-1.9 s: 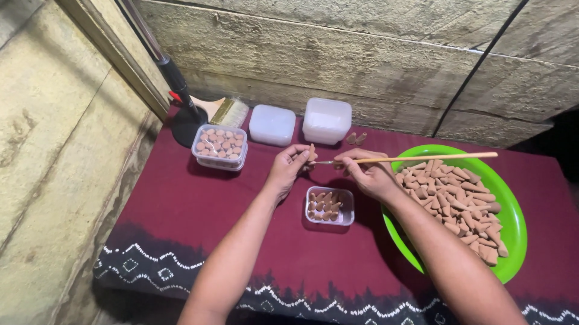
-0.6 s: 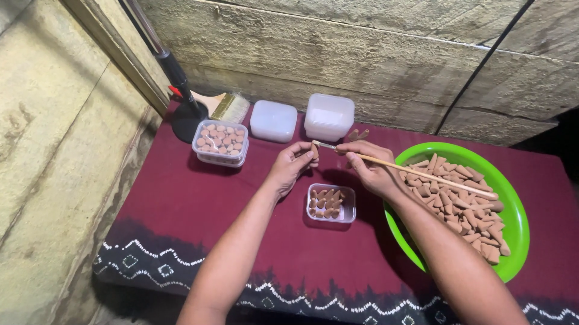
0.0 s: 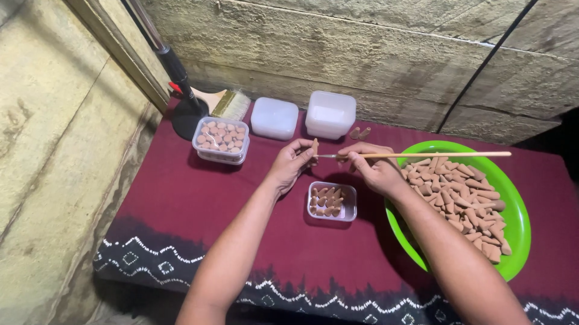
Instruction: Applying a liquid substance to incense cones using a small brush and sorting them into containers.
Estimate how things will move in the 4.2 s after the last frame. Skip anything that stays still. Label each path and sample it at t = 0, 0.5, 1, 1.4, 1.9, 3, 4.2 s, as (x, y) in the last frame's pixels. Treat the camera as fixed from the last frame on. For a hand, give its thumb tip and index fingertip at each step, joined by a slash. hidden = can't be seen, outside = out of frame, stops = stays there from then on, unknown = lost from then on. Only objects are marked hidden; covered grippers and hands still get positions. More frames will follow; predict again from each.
right hand: (349, 152)/(338, 153) (353, 145)/(341, 141) (348, 151)/(339, 154) (351, 150)/(345, 146) (354, 150)/(344, 148) (346, 153)/(339, 156) (354, 148)/(346, 146)

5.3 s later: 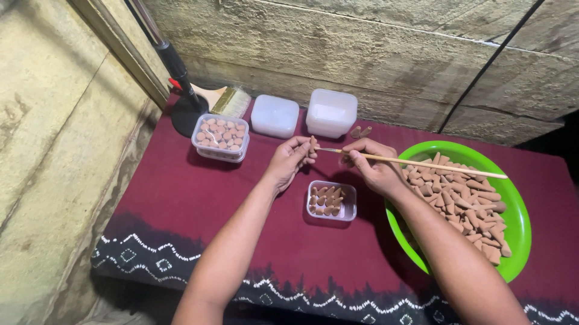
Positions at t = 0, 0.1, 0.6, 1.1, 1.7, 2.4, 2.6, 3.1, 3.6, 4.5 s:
right hand: (351, 150)/(342, 149) (352, 149)/(343, 148) (354, 148)/(345, 144) (351, 151)/(342, 150) (348, 152)/(340, 153) (358, 141)/(349, 137) (347, 153)/(339, 152) (353, 148)/(344, 148) stops

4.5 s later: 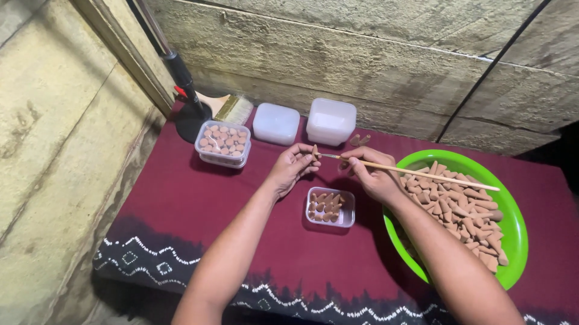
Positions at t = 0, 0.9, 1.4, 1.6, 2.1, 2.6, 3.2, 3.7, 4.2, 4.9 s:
thin long-handled paintbrush: (408, 172) (410, 171) (411, 173) (415, 169) (417, 170) (417, 164) (415, 172) (417, 174) (413, 176) (419, 166)
left hand: (311, 156)/(315, 148) (314, 157)/(315, 150) (321, 159)/(321, 148) stops

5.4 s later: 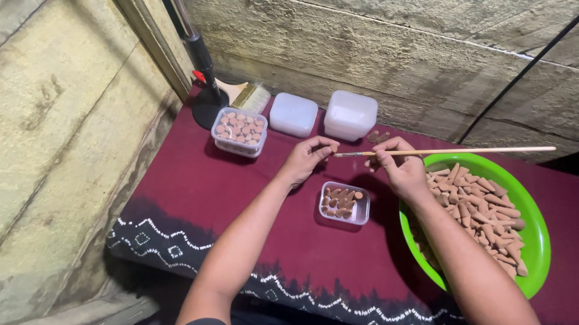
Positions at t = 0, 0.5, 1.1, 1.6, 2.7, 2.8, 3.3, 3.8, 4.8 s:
thin long-handled paintbrush: (444, 152) (444, 161) (442, 162) (440, 169) (446, 164) (447, 168) (445, 165) (443, 163) (438, 160)
left hand: (331, 145)/(337, 140) (332, 148)/(339, 145) (331, 147)/(337, 146) (330, 144)/(338, 148) (336, 157)/(338, 146) (335, 158)/(337, 146) (334, 156)/(336, 145) (332, 156)/(336, 143) (328, 148)/(331, 139)
right hand: (378, 150)/(373, 148) (369, 153)/(363, 149) (369, 154)/(362, 151) (373, 147)/(365, 143) (372, 149)/(363, 146) (377, 146)/(369, 141) (372, 148)/(364, 147) (376, 145)/(367, 140) (367, 151)/(357, 149)

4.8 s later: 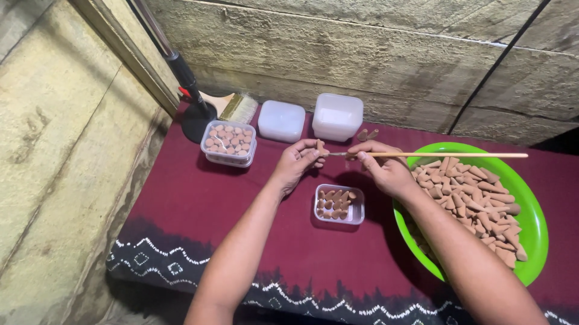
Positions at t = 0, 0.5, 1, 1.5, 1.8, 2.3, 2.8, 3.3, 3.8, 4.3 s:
thin long-handled paintbrush: (426, 154) (425, 151) (502, 164) (565, 299) (535, 298) stops
brown incense cone: (320, 147) (317, 149) (321, 151) (351, 172) (354, 210) hidden hidden hidden hidden hidden
left hand: (318, 151)/(321, 141) (317, 149)/(317, 147) (319, 149)/(319, 142) (348, 178)/(358, 168) (349, 215)/(353, 207) (352, 217)/(358, 208) (356, 209)/(356, 207) (351, 210)/(353, 207) (354, 207)/(352, 207) (354, 206)/(352, 207)
right hand: (355, 151)/(345, 151) (355, 156)/(345, 158) (428, 137)/(415, 130) (557, 247)/(546, 234) (534, 252)/(524, 239) (531, 255)/(524, 243) (528, 253)/(522, 240) stops

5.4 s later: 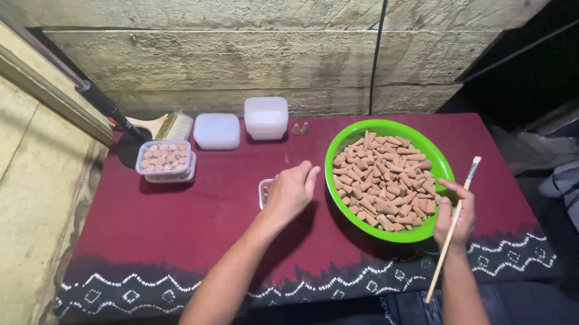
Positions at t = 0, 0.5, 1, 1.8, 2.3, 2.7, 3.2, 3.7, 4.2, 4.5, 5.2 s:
thin long-handled paintbrush: (452, 227) (456, 230) (454, 231) (455, 179) (456, 178) (464, 188) (461, 184) (456, 175) (350, 153) stops
brown incense cone: hidden hidden hidden hidden hidden hidden hidden (301, 146) (266, 146) stops
left hand: (317, 171)/(305, 179) (393, 203)/(395, 184) (394, 196)/(401, 187) (410, 201)/(418, 190) (405, 177)/(402, 173) (416, 193)/(416, 181) (429, 189)/(427, 179) (304, 151)/(306, 140) (264, 151)/(267, 142) stops
right hand: (444, 198)/(447, 184) (443, 204)/(456, 198) (445, 206)/(452, 203) (448, 159)/(447, 159) (449, 159)/(444, 154) (449, 159)/(443, 154) (449, 159)/(442, 152) (451, 146)/(451, 132) (299, 147)/(293, 139) (293, 143)/(288, 137) (293, 147)/(289, 145)

